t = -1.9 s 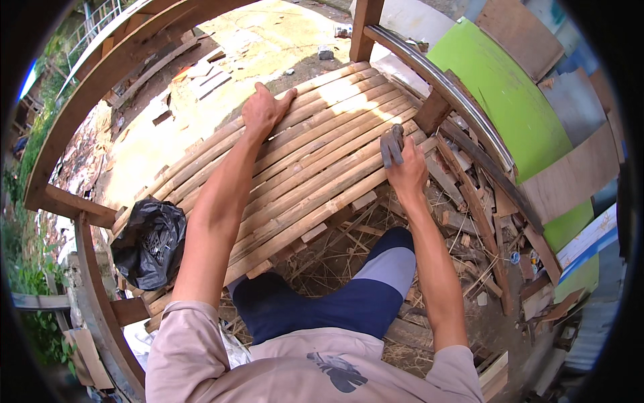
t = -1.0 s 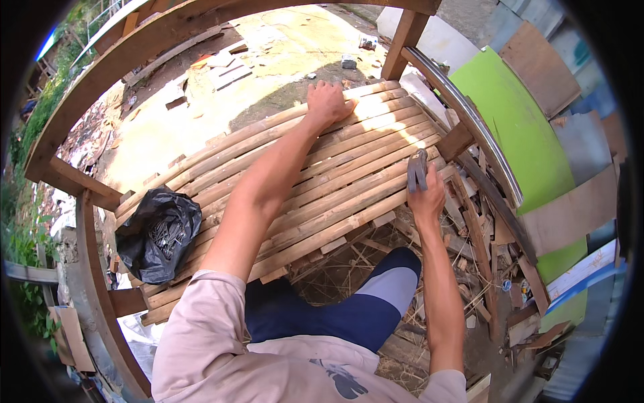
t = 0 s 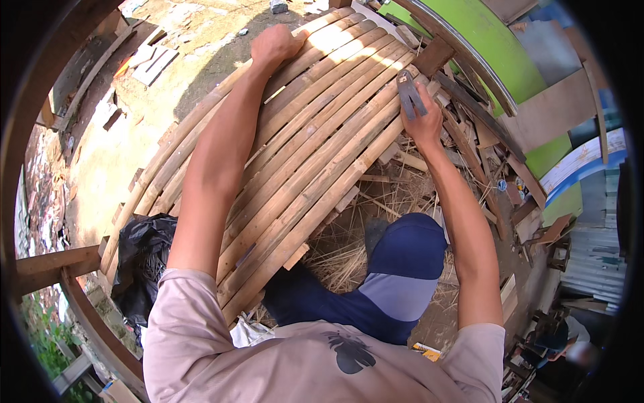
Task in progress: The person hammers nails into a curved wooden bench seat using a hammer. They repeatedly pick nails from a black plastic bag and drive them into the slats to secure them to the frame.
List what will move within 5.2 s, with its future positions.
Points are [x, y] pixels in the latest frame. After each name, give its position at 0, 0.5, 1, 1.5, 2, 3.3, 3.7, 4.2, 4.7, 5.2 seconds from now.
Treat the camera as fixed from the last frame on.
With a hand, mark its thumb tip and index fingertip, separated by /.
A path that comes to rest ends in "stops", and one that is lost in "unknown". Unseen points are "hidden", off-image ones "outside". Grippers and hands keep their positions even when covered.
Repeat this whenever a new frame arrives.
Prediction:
claw hammer with wooden handle: [412, 98] [409, 96] [397, 102] [436, 93] [412, 114] [385, 113] [387, 110] [386, 103] [386, 105] [382, 101]
left hand: [308, 35]/[282, 43] [305, 32]/[281, 42] [294, 33]/[267, 41] [352, 117]/[318, 94] [356, 119]/[325, 96] unknown
right hand: [403, 101]/[414, 81] [400, 99]/[408, 89] [397, 109]/[402, 93] [423, 98]/[425, 93] [408, 119]/[407, 86] [390, 116]/[380, 88] [386, 114]/[379, 82] [387, 112]/[380, 83] [387, 111]/[381, 85] [380, 105]/[378, 86]

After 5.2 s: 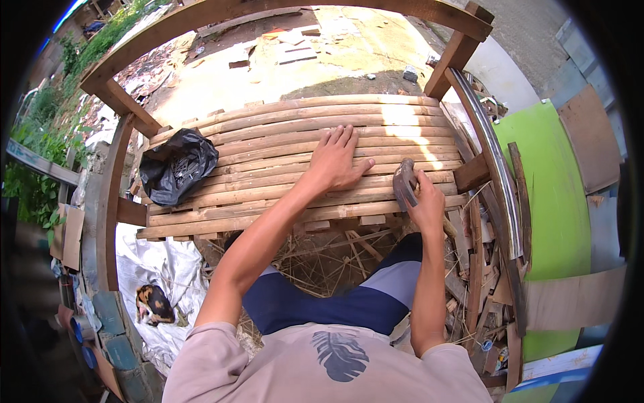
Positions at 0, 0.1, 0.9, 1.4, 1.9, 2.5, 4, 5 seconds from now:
claw hammer with wooden handle: [409, 186] [411, 187] [406, 192] [403, 192] [408, 185] [411, 182] [333, 164] [323, 190]
black plastic bag of nails: [177, 166] [177, 166] [177, 166] [177, 166] [177, 166] [192, 160] [275, 143] [273, 150]
left hand: [370, 160]/[352, 130] [369, 168]/[356, 146] [338, 90]/[325, 104] [335, 91]/[323, 103] [246, 108]/[240, 102] [173, 158]/[168, 165] [282, 154]/[278, 142] [275, 175]/[278, 161]
right hand: [405, 189]/[414, 174] [406, 188]/[415, 175] [400, 192]/[414, 173] [400, 195]/[413, 175] [403, 191]/[414, 173] [407, 189]/[415, 168] [329, 171]/[339, 163] [336, 190]/[323, 169]

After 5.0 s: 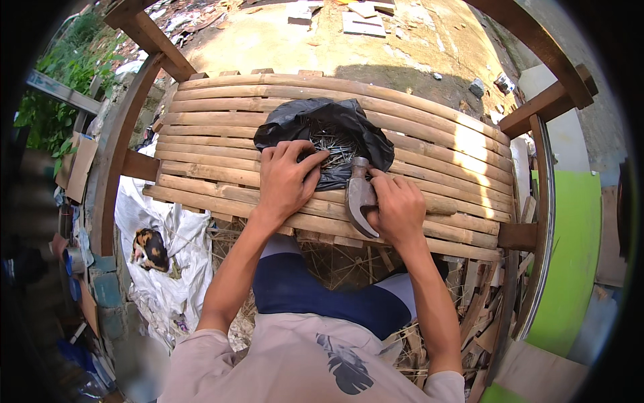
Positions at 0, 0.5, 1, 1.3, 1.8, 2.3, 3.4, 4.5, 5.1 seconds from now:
claw hammer with wooden handle: [366, 199] [366, 193] [364, 188] [365, 188] [452, 152] [451, 154] [472, 144] [449, 112] [460, 98]
small steel nail: hidden hidden [298, 146] [316, 155] [432, 106] [421, 96] [426, 97] stops
left hand: [317, 166]/[325, 152] [315, 153]/[317, 148] [298, 143]/[294, 145] [312, 144]/[310, 141] [422, 102]/[415, 95] [417, 97]/[410, 92] [424, 100]/[421, 95] stops
right hand: [380, 204]/[374, 177] [377, 199]/[373, 175] [377, 196]/[373, 171] [373, 194]/[376, 180] [454, 164]/[461, 152] [456, 163]/[462, 158] [463, 143]/[475, 136] [445, 99]/[451, 107] [449, 92]/[457, 95]

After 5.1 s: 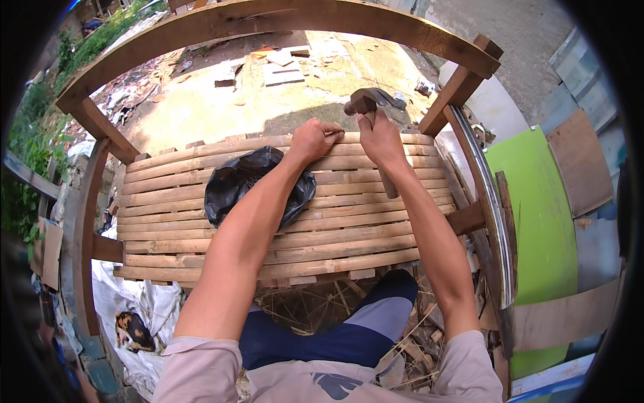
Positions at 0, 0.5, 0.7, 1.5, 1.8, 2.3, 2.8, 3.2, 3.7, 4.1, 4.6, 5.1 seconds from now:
claw hammer with wooden handle: [371, 121] [372, 121] [368, 126] [368, 124] [373, 127] [384, 138] [375, 120] [385, 106] [379, 123] [370, 133] stops
left hand: [343, 135]/[341, 132] [343, 136]/[340, 132] [342, 134]/[339, 130] [343, 135]/[340, 130] [343, 137]/[340, 133] [322, 118]/[309, 126] [323, 124]/[311, 134] [320, 125]/[311, 134] stops
right hand: [359, 119]/[369, 119] [357, 120]/[369, 122] [357, 123]/[369, 126] [356, 118]/[367, 123] [361, 121]/[373, 125] [374, 127]/[379, 137] [363, 117]/[371, 118] [370, 104]/[380, 104] [365, 120]/[375, 122] [361, 126]/[374, 129] stops

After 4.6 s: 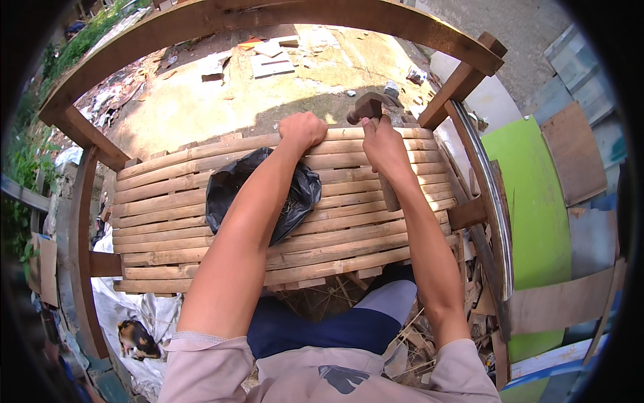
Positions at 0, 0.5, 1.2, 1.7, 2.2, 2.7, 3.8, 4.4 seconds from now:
claw hammer with wooden handle: [373, 125] [376, 127] [366, 136] [378, 110] [363, 137] [361, 134] [396, 190] [395, 189]
left hand: [319, 120]/[308, 125] [318, 122]/[309, 125] [321, 122]/[310, 124] [316, 122]/[307, 124] [318, 122]/[309, 123] [318, 118]/[309, 120] [330, 148]/[323, 143] [340, 170]/[332, 153]
right hand: [365, 120]/[374, 129] [366, 118]/[378, 127] [361, 123]/[373, 130] [368, 107]/[377, 118] [359, 123]/[374, 126] [356, 129]/[368, 133] [384, 185]/[389, 195] [382, 185]/[388, 194]

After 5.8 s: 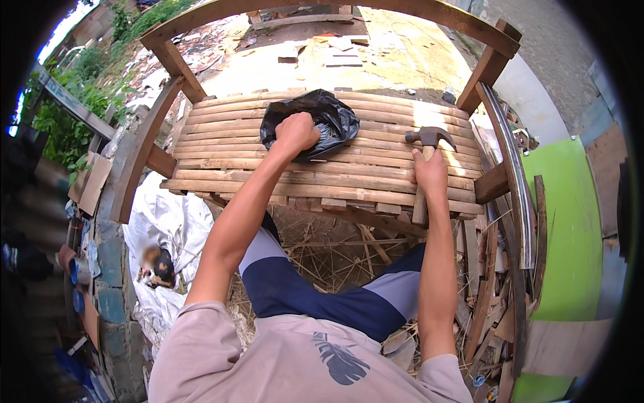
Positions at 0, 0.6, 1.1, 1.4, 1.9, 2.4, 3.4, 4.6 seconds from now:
claw hammer with wooden handle: [428, 153] [427, 155] [429, 155] [430, 155] [432, 157] [433, 157] [431, 156] [428, 134]
small steel nail: hidden [351, 101] [385, 91] [387, 99] [388, 105] [387, 102] [384, 99] [390, 104]
left hand: [313, 129]/[305, 131] [345, 102]/[346, 103] [386, 94]/[382, 89] [388, 100]/[386, 94] [388, 106]/[388, 101] [388, 104]/[387, 100] [387, 104]/[384, 99] [390, 108]/[391, 96]
right hand: [415, 149]/[424, 159] [415, 149]/[422, 158] [416, 149]/[422, 160] [418, 150]/[423, 161] [420, 150]/[426, 160] [421, 150]/[426, 161] [420, 149]/[423, 161] [417, 128]/[419, 139]

